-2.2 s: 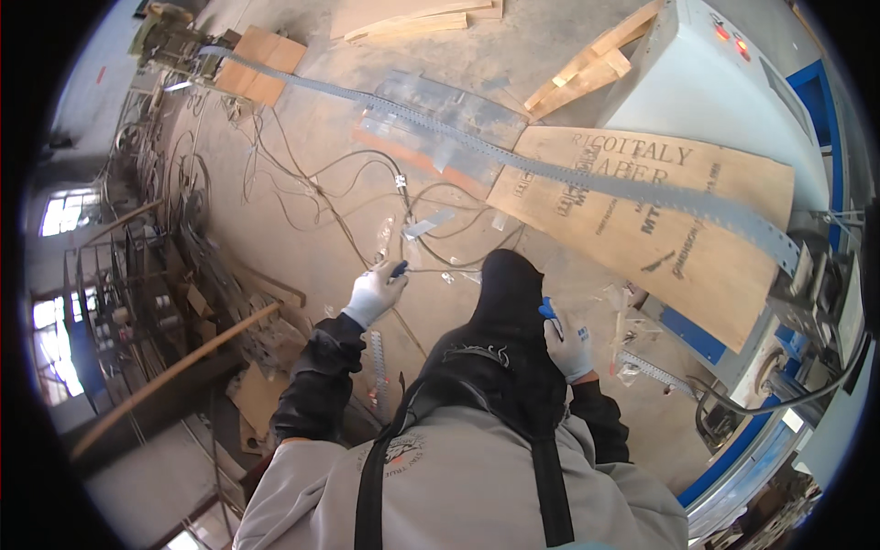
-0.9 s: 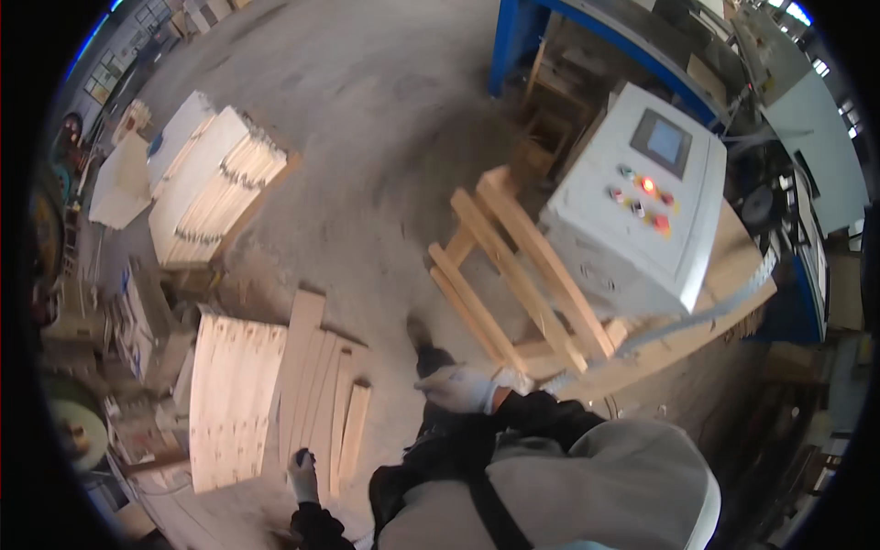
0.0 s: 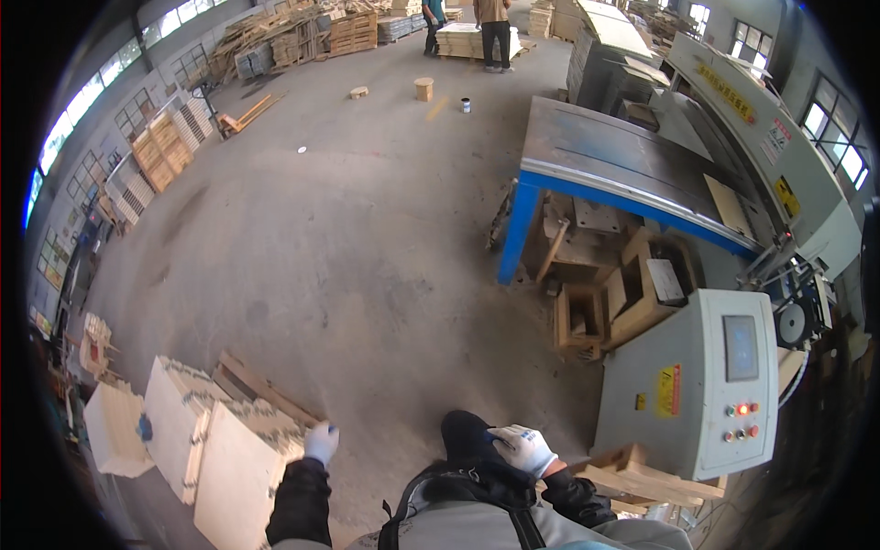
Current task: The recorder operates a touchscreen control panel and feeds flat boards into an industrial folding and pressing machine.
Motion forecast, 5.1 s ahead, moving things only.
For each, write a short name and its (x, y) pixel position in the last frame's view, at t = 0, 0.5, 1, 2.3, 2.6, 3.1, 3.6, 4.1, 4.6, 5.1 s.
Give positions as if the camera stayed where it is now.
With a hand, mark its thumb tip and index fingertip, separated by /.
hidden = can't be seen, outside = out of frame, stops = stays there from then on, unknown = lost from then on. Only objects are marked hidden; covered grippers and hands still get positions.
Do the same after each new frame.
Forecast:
left hand: (338, 428)/(332, 428) (325, 361)/(322, 372) (331, 207)/(324, 217) (576, 104)/(578, 105) (623, 114)/(626, 117) (709, 168)/(717, 171) (705, 171)/(714, 175) (728, 197)/(735, 203) (695, 167)/(707, 169) (694, 163)/(700, 164)
right hand: (497, 442)/(491, 431) (428, 229)/(422, 211) (408, 126)/(417, 120) (606, 84)/(611, 87) (670, 140)/(678, 148) (705, 207)/(715, 220) stops

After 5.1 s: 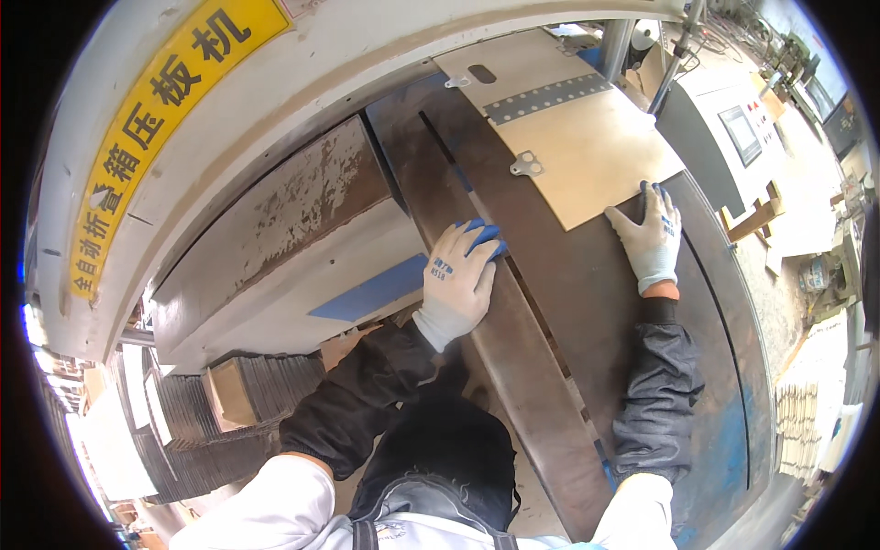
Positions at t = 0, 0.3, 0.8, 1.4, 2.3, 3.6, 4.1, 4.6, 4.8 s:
hinged plywood panel with perforated metal strips: (553, 106) (553, 106) (553, 106) (553, 106) (560, 106) (617, 296) (601, 265) (585, 184) (587, 170)
left hand: (489, 263)/(497, 243) (486, 263)/(496, 246) (482, 262)/(495, 248) (480, 264)/(495, 248) (487, 261)/(501, 247) (465, 323)/(470, 307) (490, 228)/(476, 191) (482, 153)/(466, 122) (486, 141)/(470, 113)

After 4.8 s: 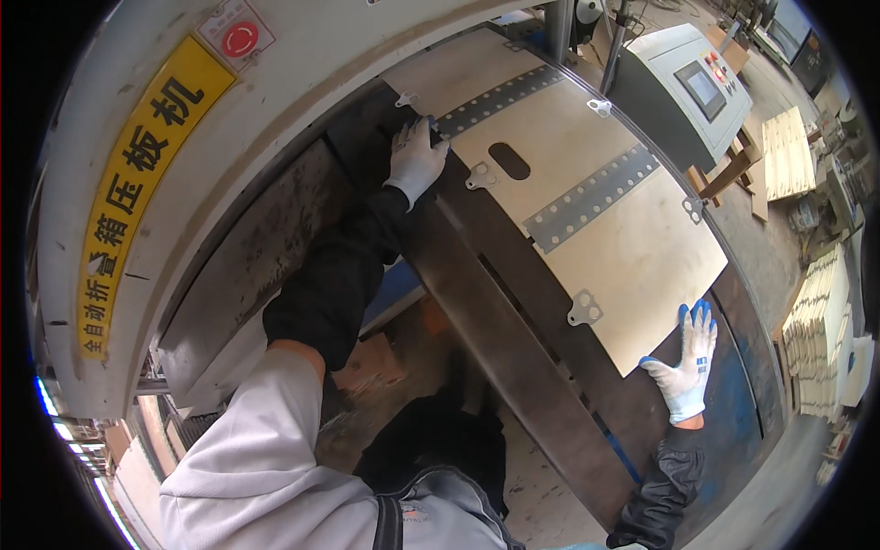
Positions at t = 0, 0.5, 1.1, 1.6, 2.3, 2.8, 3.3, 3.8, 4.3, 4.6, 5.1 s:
hinged plywood panel with perforated metal strips: (545, 154) (541, 134) (545, 133) (547, 135) (604, 186) stops
left hand: (445, 143)/(426, 117) (444, 132)/(427, 110) (446, 133)/(429, 111) (448, 127)/(434, 107) (597, 464)/(623, 456) (616, 481)/(632, 473) (587, 464)/(607, 450) (513, 496)/(501, 486) (644, 485)/(635, 482) (694, 434)/(682, 434) (742, 326)/(734, 330)
right hand: (639, 361)/(689, 305) (643, 340)/(688, 284) (646, 345)/(693, 287) (651, 336)/(693, 283) outside outside outside (706, 513)/(714, 502) (707, 502)/(700, 507) (755, 424)/(749, 431) (814, 221)/(810, 218)

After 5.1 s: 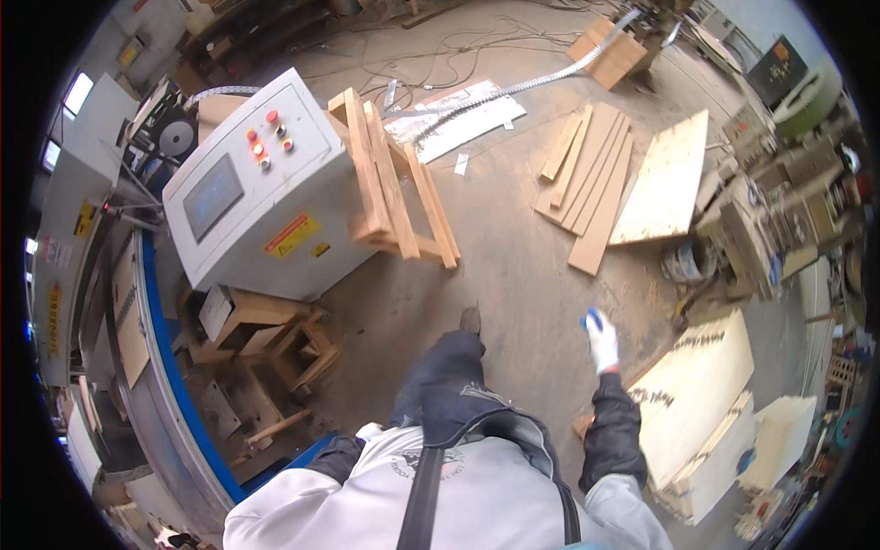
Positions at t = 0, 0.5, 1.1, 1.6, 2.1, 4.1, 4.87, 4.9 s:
small plywood board with handle slot and metal tabs: hidden hidden hidden (148, 118) (148, 118) (149, 119) (141, 159) (141, 161)
left hand: (394, 431)/(389, 430) (426, 240)/(421, 247) (461, 196)/(455, 203) (384, 83)/(383, 93) (385, 68)/(392, 75) (265, 105)/(268, 114) (189, 99)/(185, 104) (183, 102)/(178, 107)
right hand: (588, 317)/(591, 309) (581, 286)/(579, 301) (528, 63)/(525, 70) (472, 62)/(480, 70) (354, 18)/(357, 27) (163, 103)/(159, 108) (154, 140)/(146, 149) (153, 143)/(145, 153)

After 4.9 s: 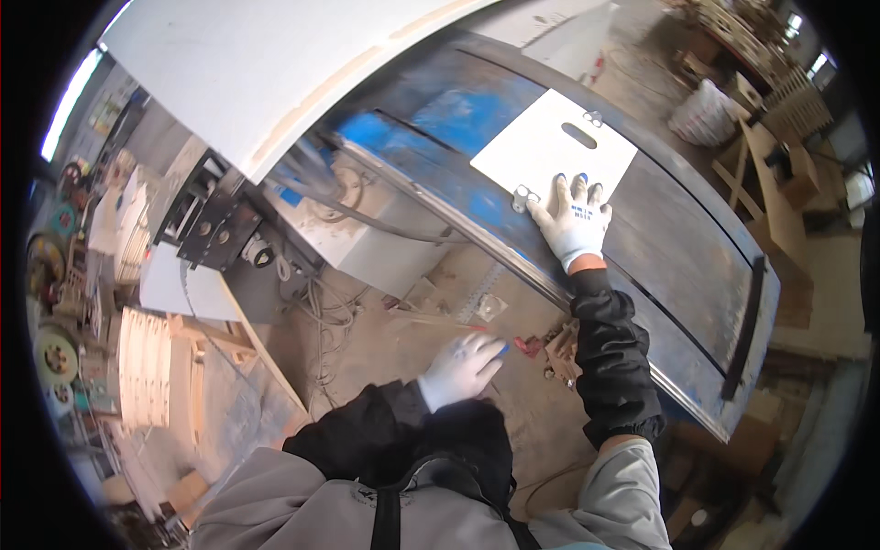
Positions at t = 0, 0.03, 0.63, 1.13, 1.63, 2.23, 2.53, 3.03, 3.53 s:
small plywood board with handle slot and metal tabs: (554, 154) (546, 148) (433, 102) (398, 106) (383, 110) stops
left hand: (495, 367)/(500, 348) (500, 349)/(504, 327) (471, 174)/(442, 148) (402, 158)/(372, 148) (387, 157)/(357, 144) (368, 155)/(346, 154) (369, 155)/(349, 155) (364, 162)/(344, 163) (359, 164)/(343, 164)
right hand: (539, 207)/(565, 180) (525, 197)/(550, 170) (480, 116)/(491, 89) (458, 101)/(471, 70) (448, 93)/(455, 69) (445, 88)/(451, 64) (445, 86)/(447, 66) (443, 87)/(445, 65) (440, 88)/(439, 69)

